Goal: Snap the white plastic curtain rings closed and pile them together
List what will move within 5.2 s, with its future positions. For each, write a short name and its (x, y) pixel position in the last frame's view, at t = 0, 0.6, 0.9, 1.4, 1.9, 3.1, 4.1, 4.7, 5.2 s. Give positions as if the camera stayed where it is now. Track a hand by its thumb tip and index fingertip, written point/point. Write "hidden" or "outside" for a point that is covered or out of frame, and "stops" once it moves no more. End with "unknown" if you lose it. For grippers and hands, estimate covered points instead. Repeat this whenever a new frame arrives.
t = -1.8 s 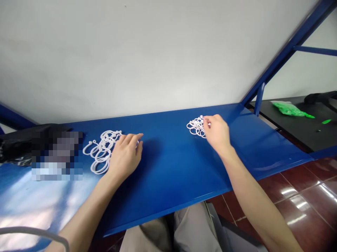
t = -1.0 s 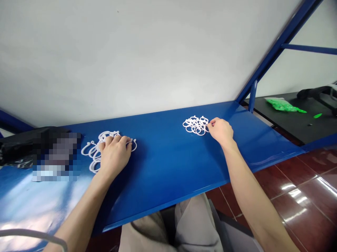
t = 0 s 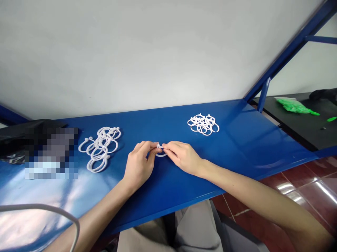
white plastic curtain ring: (161, 150) (207, 128) (211, 130) (211, 133) (211, 133) (211, 133) hidden hidden hidden
white plastic curtain ring: hidden hidden hidden hidden (115, 138) (166, 148) (201, 126) hidden hidden
white plastic curtain ring: hidden hidden hidden hidden hidden (135, 148) (135, 148) (148, 151) (152, 155)
left hand: (158, 147)/(158, 149) (121, 140)/(125, 132) (117, 143)/(124, 137) (114, 135)/(120, 132) (118, 138)/(117, 142) (162, 148)/(165, 142) (134, 144)/(142, 135) (143, 147)/(143, 146) (136, 141)/(138, 142)
right hand: (165, 150)/(163, 153) (201, 123)/(197, 123) (211, 125)/(207, 127) (212, 124)/(208, 124) (203, 121)/(201, 119) (169, 145)/(168, 148) (200, 126)/(197, 125) (201, 124)/(198, 122) (161, 158)/(159, 154)

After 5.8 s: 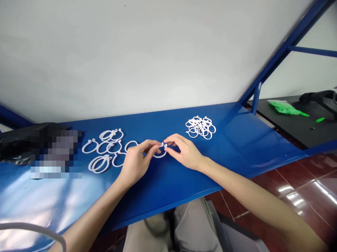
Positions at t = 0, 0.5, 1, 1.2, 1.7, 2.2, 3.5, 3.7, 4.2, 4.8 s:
white plastic curtain ring: (160, 150) (165, 149) (163, 148) (163, 151) (194, 127) hidden hidden hidden hidden hidden
white plastic curtain ring: (132, 147) (132, 147) (132, 147) (132, 147) (135, 146) (143, 151) (163, 149) (163, 152) (172, 145) (204, 130)
left hand: (159, 145)/(159, 146) (163, 147)/(163, 147) (162, 145)/(161, 145) (161, 149)/(162, 151) (133, 145)/(139, 138) (141, 146)/(141, 147) (159, 147)/(162, 143) (159, 150)/(163, 146) (158, 146)/(160, 139) (125, 142)/(126, 135)
right hand: (166, 149)/(164, 144) (165, 147)/(166, 150) (165, 146)/(166, 149) (165, 151)/(166, 155) (193, 123)/(190, 122) (191, 124)/(188, 124) (165, 147)/(165, 149) (166, 150)/(166, 153) (173, 140)/(170, 141) (201, 127)/(199, 128)

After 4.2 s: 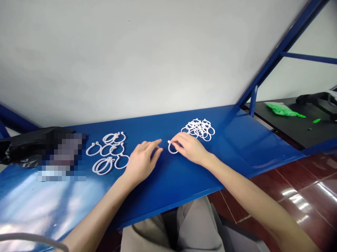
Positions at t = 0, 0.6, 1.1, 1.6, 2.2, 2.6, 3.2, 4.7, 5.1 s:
white plastic curtain ring: (173, 147) (204, 132) hidden hidden hidden hidden hidden hidden hidden
white plastic curtain ring: (122, 162) (122, 162) (122, 162) (122, 162) (159, 159) (162, 152) (164, 156) hidden hidden
white plastic curtain ring: hidden hidden hidden hidden (110, 138) (110, 138) (110, 138) (163, 150) (166, 149)
left hand: (159, 148)/(161, 141) (127, 144)/(128, 137) (115, 146)/(123, 138) (122, 152)/(125, 147) (159, 151)/(160, 153) (161, 147)/(158, 143) (160, 151)/(161, 155) (167, 156)/(163, 161) (162, 149)/(162, 145)
right hand: (173, 142)/(171, 143) (200, 129)/(199, 130) (201, 125)/(200, 126) (190, 129)/(188, 132) (163, 157)/(164, 157) (167, 150)/(164, 144) (167, 156)/(164, 158) (165, 151)/(167, 148) (169, 148)/(168, 147)

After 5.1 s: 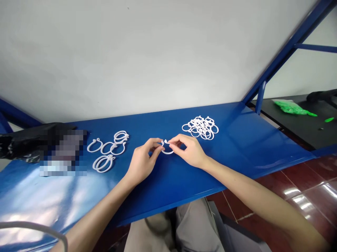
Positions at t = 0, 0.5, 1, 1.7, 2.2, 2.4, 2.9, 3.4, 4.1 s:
white plastic curtain ring: (167, 147) (167, 153) (208, 124) hidden hidden hidden hidden hidden hidden
white plastic curtain ring: (121, 134) (121, 134) (123, 137) (144, 137) (166, 149) (166, 151) (171, 145) (209, 122) hidden
white plastic curtain ring: (121, 139) (121, 139) (121, 139) (121, 139) (121, 139) (121, 139) (121, 139) (131, 139) (148, 140)
left hand: (163, 147)/(163, 143) (163, 149)/(165, 151) (120, 140)/(125, 134) (143, 136)/(143, 134) (163, 145)/(164, 144) (163, 148)/(166, 147) (157, 145)/(160, 138) (132, 141)/(133, 136) (151, 141)/(154, 136)
right hand: (170, 146)/(169, 145) (168, 152)/(166, 155) (209, 117)/(207, 114) (206, 118)/(203, 118) (169, 149)/(167, 147) (170, 151)/(167, 153) (174, 143)/(170, 143) (212, 120)/(211, 121) (205, 117)/(204, 119)

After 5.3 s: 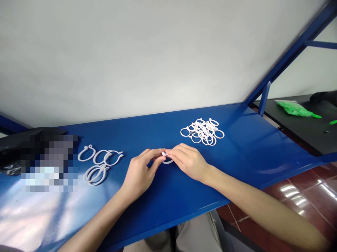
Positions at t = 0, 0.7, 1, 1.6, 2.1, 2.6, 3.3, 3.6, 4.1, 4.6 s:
white plastic curtain ring: (167, 157) (211, 125) hidden hidden hidden hidden hidden hidden hidden hidden
white plastic curtain ring: (112, 157) (120, 154) (123, 152) (141, 155) (165, 161) (166, 161) (203, 127) hidden hidden hidden
white plastic curtain ring: (101, 157) (101, 157) (101, 157) (101, 157) (101, 157) (101, 157) (118, 155) (131, 154) (161, 155) (164, 161)
left hand: (162, 156)/(165, 152) (122, 150)/(128, 151) (123, 150)/(128, 147) (141, 149)/(140, 147) (163, 156)/(161, 159) (162, 159)/(163, 151) (114, 150)/(119, 146) (128, 149)/(128, 150) (157, 154)/(157, 149) (161, 159)/(164, 155)
right hand: (169, 156)/(165, 155) (209, 117)/(206, 120) (208, 118)/(205, 117) (171, 150)/(168, 146) (166, 158)/(163, 160) (166, 158)/(162, 160) (199, 121)/(198, 117) (197, 123)/(195, 120) (165, 157)/(164, 152) (166, 161)/(165, 165)

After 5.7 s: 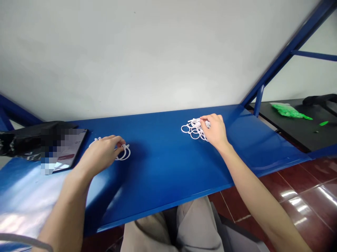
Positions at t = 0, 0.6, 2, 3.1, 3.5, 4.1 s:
white plastic curtain ring: (122, 152) (163, 149) (163, 146) (194, 127) hidden hidden
white plastic curtain ring: (125, 154) (163, 152) (140, 145) (146, 149) (159, 146) (164, 147)
left hand: (124, 145)/(123, 147) (162, 148)/(159, 147) (160, 144)/(161, 148) (142, 144)/(140, 148) (152, 145)/(148, 151) (162, 145)/(163, 145)
right hand: (201, 120)/(199, 120) (166, 151)/(167, 149) (165, 153)/(163, 147) (187, 130)/(186, 129) (163, 156)/(165, 150) (168, 147)/(165, 145)

